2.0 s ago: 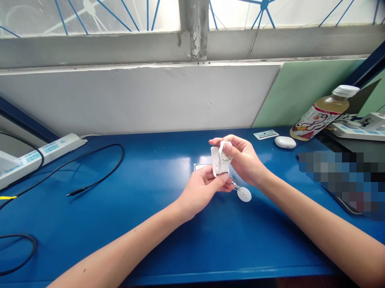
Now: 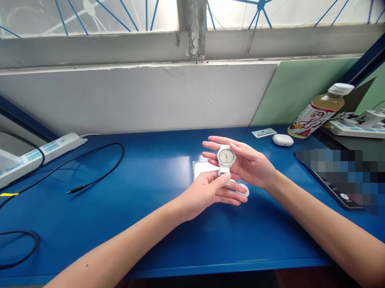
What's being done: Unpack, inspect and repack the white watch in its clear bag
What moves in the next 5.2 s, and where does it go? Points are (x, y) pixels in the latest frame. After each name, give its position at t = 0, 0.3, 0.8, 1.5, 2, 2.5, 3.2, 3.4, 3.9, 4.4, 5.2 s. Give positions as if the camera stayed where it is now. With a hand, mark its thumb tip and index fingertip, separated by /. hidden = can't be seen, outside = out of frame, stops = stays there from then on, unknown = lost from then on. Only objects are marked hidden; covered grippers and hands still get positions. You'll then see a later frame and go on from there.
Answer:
white wristwatch: (226, 157) (229, 160) (227, 156) (226, 156) (230, 162) (241, 163) (234, 165) (230, 168) (226, 168) (224, 168) hidden
clear plastic bag with white card and round tag: (210, 170) (210, 170) (210, 170) (210, 170) (220, 174) (218, 171) (220, 169) (220, 170) stops
left hand: (237, 173)/(243, 182) (243, 179)/(249, 187) (233, 166)/(238, 180) (215, 167)/(220, 163) (216, 172)/(220, 156) (219, 181)/(218, 163) (217, 178)/(219, 164) (218, 179)/(219, 165) (217, 179)/(220, 166) (217, 180)/(219, 166) (218, 183)/(218, 165)
right hand: (229, 143)/(213, 138) (228, 143)/(209, 147) (233, 139)/(209, 144) (238, 145)/(225, 148) (231, 160)/(226, 158) (246, 155)/(242, 159) (233, 161)/(230, 160) (232, 161)/(229, 160) (233, 166)/(219, 159) (235, 164)/(224, 158) (239, 159)/(231, 158)

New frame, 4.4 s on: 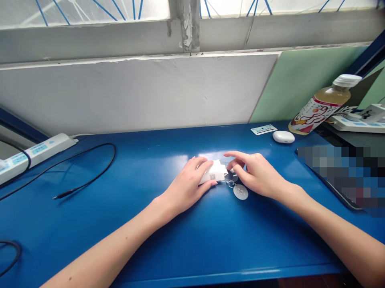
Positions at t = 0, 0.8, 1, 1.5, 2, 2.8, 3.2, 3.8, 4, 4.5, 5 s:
white wristwatch: (221, 169) hidden hidden hidden hidden hidden (229, 161) (225, 167) (223, 171) stops
clear plastic bag with white card and round tag: (215, 172) (216, 173) (216, 173) (215, 174) (214, 175) (216, 173) (224, 166) (224, 176) (221, 179) (221, 179) (223, 181)
left hand: (215, 181)/(216, 166) (216, 185)/(215, 165) (216, 184)/(214, 164) (215, 184)/(214, 165) (213, 185)/(212, 166) (215, 184)/(220, 166) (209, 164)/(219, 162) (203, 167)/(205, 166) (203, 172)/(204, 172) (216, 196)/(212, 157) (218, 204)/(211, 162)
right hand: (234, 165)/(222, 158) (238, 159)/(229, 157) (228, 167)/(221, 164) (226, 177)/(220, 177) (226, 186)/(215, 180) (230, 168)/(218, 164) (238, 150)/(238, 155) (229, 156)/(229, 160) (229, 158)/(230, 160) (228, 195)/(222, 159) (235, 199)/(225, 158)

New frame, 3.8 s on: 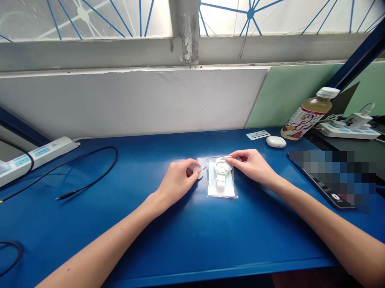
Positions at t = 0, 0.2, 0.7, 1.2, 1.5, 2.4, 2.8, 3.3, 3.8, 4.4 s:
white wristwatch: (221, 170) (220, 173) (219, 174) (220, 175) (219, 176) (219, 175) (222, 176) (223, 180) (223, 179) (219, 179)
left hand: (201, 170)/(203, 168) (201, 175)/(202, 175) (213, 197)/(209, 160) (215, 205)/(209, 165) (218, 211)/(210, 167) (215, 208)/(213, 166) (205, 179)/(207, 163) (214, 199)/(208, 168) (215, 200)/(208, 169) (210, 190)/(208, 170)
right hand: (225, 160)/(226, 163) (226, 162)/(227, 164) (224, 196)/(219, 162) (231, 200)/(222, 161) (232, 204)/(220, 162) (231, 203)/(220, 159) (230, 181)/(222, 161) (234, 189)/(223, 165) (234, 193)/(224, 168) (234, 196)/(221, 173)

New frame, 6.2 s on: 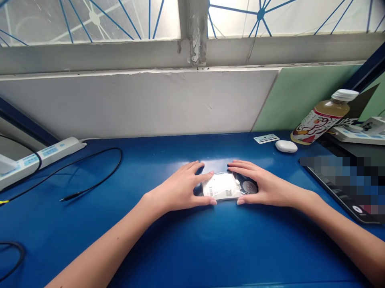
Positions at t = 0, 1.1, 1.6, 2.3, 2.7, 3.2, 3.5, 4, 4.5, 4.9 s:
left hand: (216, 205)/(214, 175) (210, 208)/(209, 173) (211, 210)/(208, 174) (205, 208)/(207, 174) (211, 207)/(213, 174) (220, 200)/(218, 175) (216, 196)/(216, 173) (216, 197)/(214, 175) (215, 198)/(215, 175) (218, 200)/(216, 177)
right hand: (238, 205)/(227, 169) (238, 204)/(228, 171) (231, 195)/(225, 174) (243, 183)/(228, 183) (241, 192)/(231, 181) (233, 192)/(232, 188) (242, 185)/(238, 181) (236, 193)/(228, 181) (248, 192)/(239, 185) (239, 186)/(232, 185)

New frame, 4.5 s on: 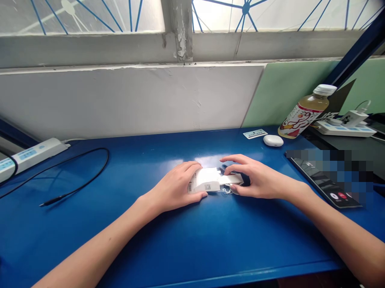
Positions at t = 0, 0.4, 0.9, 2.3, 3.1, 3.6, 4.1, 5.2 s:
white wristwatch: (231, 179) (226, 177) (231, 162) (231, 162) (208, 148) (206, 151) (204, 146) (209, 153)
clear plastic bag with white card and round tag: (207, 180) (207, 181) (205, 176) (193, 174) stops
left hand: (204, 194)/(203, 172) (206, 197)/(205, 174) (205, 188)/(203, 171) (210, 188)/(221, 167) (214, 169)/(225, 190) (214, 174)/(226, 188) (212, 166)/(220, 182) (210, 167)/(222, 179)
right hand: (235, 187)/(227, 181) (226, 182)/(220, 181) (240, 162)/(228, 157) (237, 165)/(230, 159) (207, 125)/(190, 142) (205, 138)/(185, 142) (209, 133)/(182, 143) (204, 130)/(202, 144)

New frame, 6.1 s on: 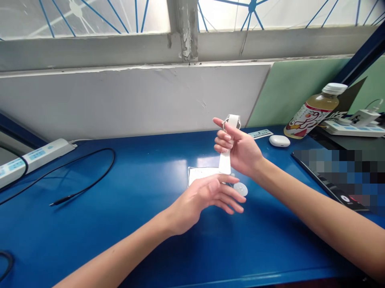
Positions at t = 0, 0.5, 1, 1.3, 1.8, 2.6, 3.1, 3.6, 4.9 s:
white wristwatch: (231, 128) (214, 143) (212, 153) (216, 155) (216, 154) (212, 149) (212, 146) (229, 165) (239, 170)
clear plastic bag with white card and round tag: (206, 175) (206, 175) (206, 175) (206, 175) (206, 175) (206, 175) (206, 175) (206, 175) (215, 177)
left hand: (220, 178)/(243, 186) (218, 166)/(215, 155) (222, 172)/(230, 188) (224, 174)/(233, 192) (222, 171)/(232, 181) (218, 166)/(225, 173) (214, 164)/(219, 165) (213, 176)/(221, 167) (216, 184)/(212, 170)
right hand: (224, 121)/(217, 121) (216, 126)/(212, 139) (208, 137)/(199, 143) (212, 130)/(192, 138) (215, 127)/(191, 141) (225, 117)/(196, 138) (217, 126)/(196, 136) (232, 174)/(224, 161) (241, 174)/(235, 172)

